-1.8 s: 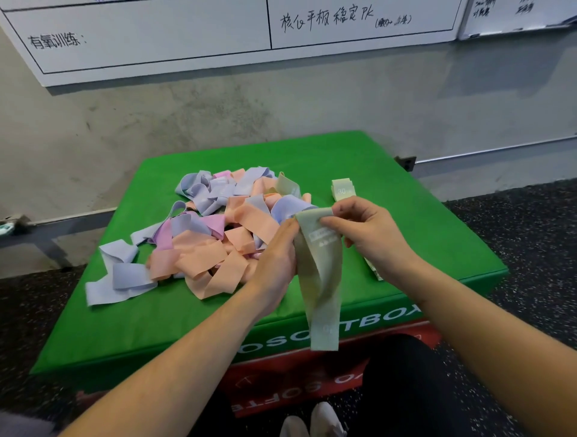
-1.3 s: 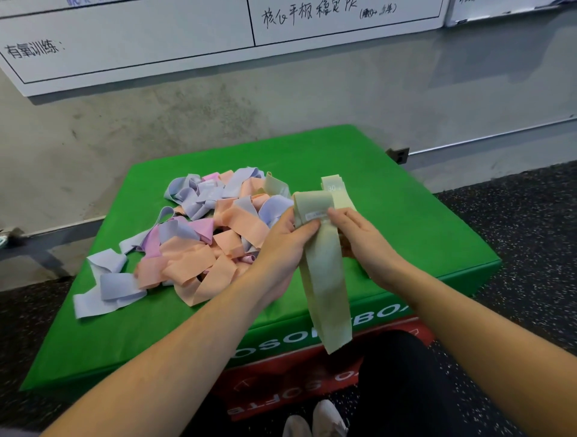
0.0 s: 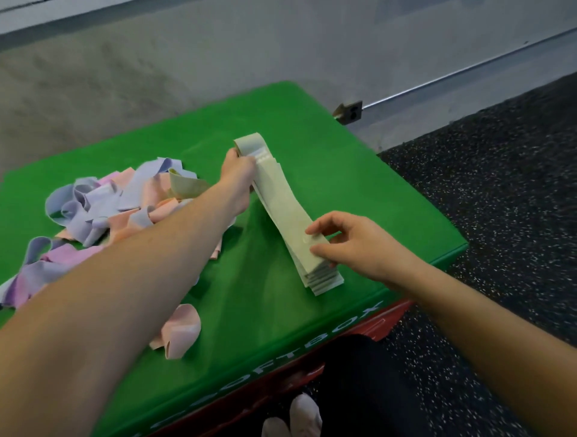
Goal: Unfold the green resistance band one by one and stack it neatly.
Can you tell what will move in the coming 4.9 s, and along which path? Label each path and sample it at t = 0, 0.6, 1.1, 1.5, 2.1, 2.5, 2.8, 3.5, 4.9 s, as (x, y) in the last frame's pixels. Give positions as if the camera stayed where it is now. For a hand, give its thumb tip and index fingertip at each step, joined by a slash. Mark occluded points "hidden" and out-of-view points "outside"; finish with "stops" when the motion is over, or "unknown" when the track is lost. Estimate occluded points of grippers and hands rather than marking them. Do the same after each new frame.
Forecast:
green resistance band: (285, 209) (291, 218) (294, 221) (294, 220) (286, 209) stops
green resistance band: (186, 186) (186, 186) (186, 186) (186, 186) (186, 186) (186, 186) (186, 186) (170, 196) (194, 262)
left hand: (257, 162)/(253, 154) (262, 168)/(261, 157) (262, 172)/(263, 157) (268, 164)/(269, 161) (261, 165)/(260, 145) (189, 225)/(203, 218) (121, 265)/(131, 250) (177, 237)/(175, 207) (160, 273)/(162, 253)
right hand: (313, 248)/(308, 236) (316, 269)/(314, 266) (315, 285)/(313, 273) (320, 287)/(310, 269) (313, 261)/(302, 246) (264, 268)/(252, 256) (210, 256)/(198, 249) (179, 202)/(188, 204) (219, 281)/(236, 282)

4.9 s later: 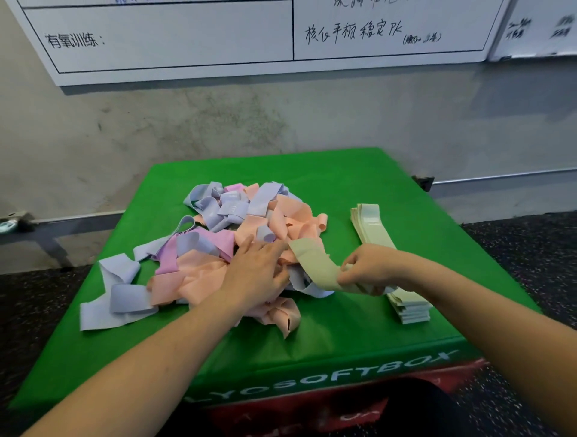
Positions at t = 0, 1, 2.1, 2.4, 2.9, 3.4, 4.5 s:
green resistance band: (320, 264) (380, 226) (420, 270) (402, 268) (376, 287) (346, 288) (327, 285)
left hand: (284, 266)/(285, 252) (289, 255)/(284, 267) (254, 241)/(254, 255) (280, 243)/(284, 230) (363, 247)/(362, 226) (311, 224)/(311, 228) (275, 239)/(272, 243)
right hand: (341, 283)/(350, 288) (416, 177)/(413, 185) (451, 221)/(443, 217) (402, 217)/(392, 224) (365, 231)/(345, 240) (364, 253)/(348, 253) (379, 278)/(366, 278)

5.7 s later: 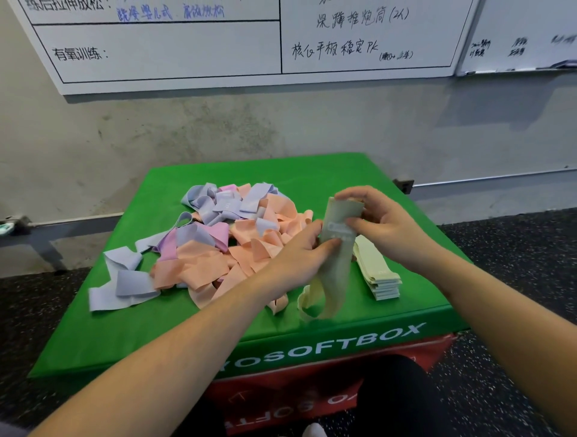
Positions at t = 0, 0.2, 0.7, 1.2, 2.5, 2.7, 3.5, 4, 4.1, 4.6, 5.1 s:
green resistance band: (334, 257) (333, 250) (322, 227) (313, 234) (375, 220) (370, 222) (362, 247) (362, 253) (362, 249) (349, 225) (349, 225)
left hand: (341, 236)/(345, 232) (329, 218)/(337, 208) (313, 208)/(310, 195) (294, 216)/(288, 201) (347, 195)/(346, 189) (350, 198)/(349, 189) (343, 211)/(339, 197) (361, 217)/(347, 201) (361, 217)/(347, 198) (322, 210)/(319, 197) (235, 241)/(235, 225)
right hand: (347, 223)/(336, 198) (338, 216)/(351, 186) (340, 279)/(341, 275) (353, 275)/(343, 271) (415, 263)/(410, 251) (404, 260)/(397, 257) (386, 285)/(377, 278) (387, 284)/(381, 279) (387, 283)/(380, 277) (359, 260)/(351, 254) (281, 250)/(267, 245)

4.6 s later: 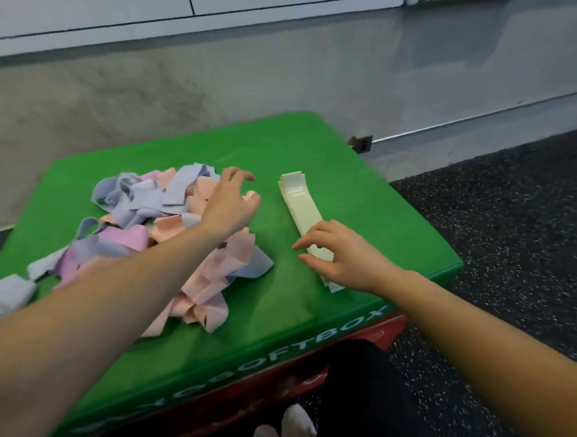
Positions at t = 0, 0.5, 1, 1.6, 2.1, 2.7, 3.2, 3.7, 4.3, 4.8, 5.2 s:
green resistance band: hidden hidden (127, 240) (142, 230) (161, 190) (166, 202) (168, 195) (218, 228) (279, 288) (287, 272) (299, 251)
left hand: (257, 193)/(253, 177) (151, 249)/(151, 227) (121, 264)/(126, 254) (117, 268)/(117, 267) (124, 266)/(123, 268) (172, 254)/(159, 221) (141, 220)/(148, 218) (171, 242)/(167, 248) (247, 213)/(239, 218) (286, 208)/(265, 210) (285, 177)/(296, 182)
right hand: (300, 256)/(292, 248) (204, 257)/(184, 254) (139, 238)/(126, 230) (162, 217)/(167, 223) (183, 171)/(180, 174) (185, 181)/(172, 181) (205, 169)/(204, 169) (241, 185)/(236, 174) (277, 197)/(268, 213) (307, 204)/(303, 205) (339, 179)/(315, 179)

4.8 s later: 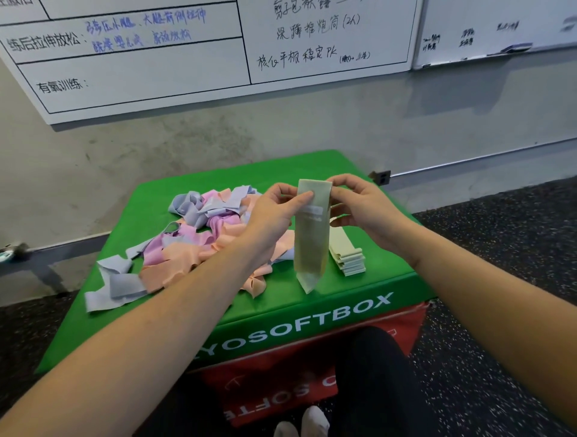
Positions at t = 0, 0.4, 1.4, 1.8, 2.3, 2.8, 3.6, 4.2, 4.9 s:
green resistance band: (312, 232) (320, 224) (333, 207) (334, 213) (333, 229) (332, 235) (320, 231) (360, 234) (356, 239)
stack of green resistance bands: (341, 245) (341, 245) (341, 245) (341, 245) (341, 245) (333, 236) (322, 231) (361, 228) (357, 233)
left hand: (313, 192)/(300, 195) (313, 177)/(319, 180) (309, 168)/(311, 167) (316, 178)/(314, 175) (316, 196)/(314, 192) (321, 206)/(317, 198) (294, 203)/(301, 194) (318, 223)/(332, 197) (318, 227)/(314, 218)
right hand: (325, 191)/(323, 190) (345, 179)/(331, 180) (351, 224)/(354, 217) (355, 235)/(357, 224) (344, 247)/(346, 235) (340, 251)/(353, 249) (339, 259)/(349, 260) (398, 240)/(394, 225) (402, 246)/(395, 230)

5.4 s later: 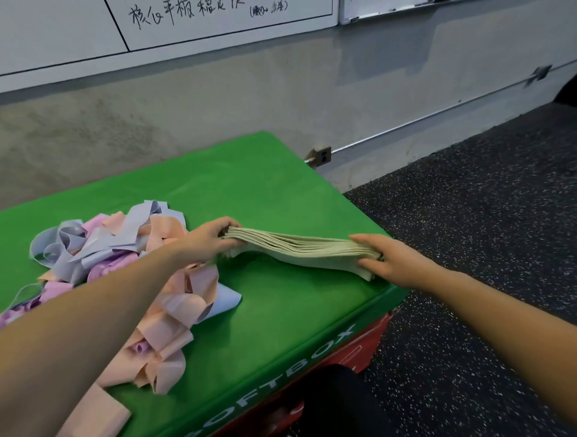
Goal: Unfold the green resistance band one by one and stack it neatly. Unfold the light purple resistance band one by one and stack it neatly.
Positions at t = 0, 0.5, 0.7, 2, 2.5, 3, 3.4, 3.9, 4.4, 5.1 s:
green resistance band: (300, 258) (294, 195) (300, 186) (300, 190) stops
stack of green resistance bands: (300, 250) (292, 198) (298, 188) (299, 195) stops
light purple resistance band: (223, 301) (223, 301) (223, 301) (223, 301) (226, 307) (212, 301) (240, 283) (255, 275) (254, 297) (227, 281)
left hand: (243, 243)/(243, 236) (263, 160)/(256, 147) (274, 149)/(269, 139) (234, 226)/(236, 219) (187, 336)/(199, 305) (121, 314)/(127, 310) (126, 346)/(157, 303) (159, 362)/(165, 322) (161, 343)/(191, 303) (186, 287)/(191, 274)
right hand: (358, 262)/(347, 236) (325, 221)/(323, 207) (326, 207)/(323, 190) (282, 240)/(276, 231) (215, 320)/(215, 283) (223, 303)/(224, 285) (262, 263)/(253, 265) (268, 232)/(267, 240) (230, 248)/(227, 256) (207, 221)/(203, 227)

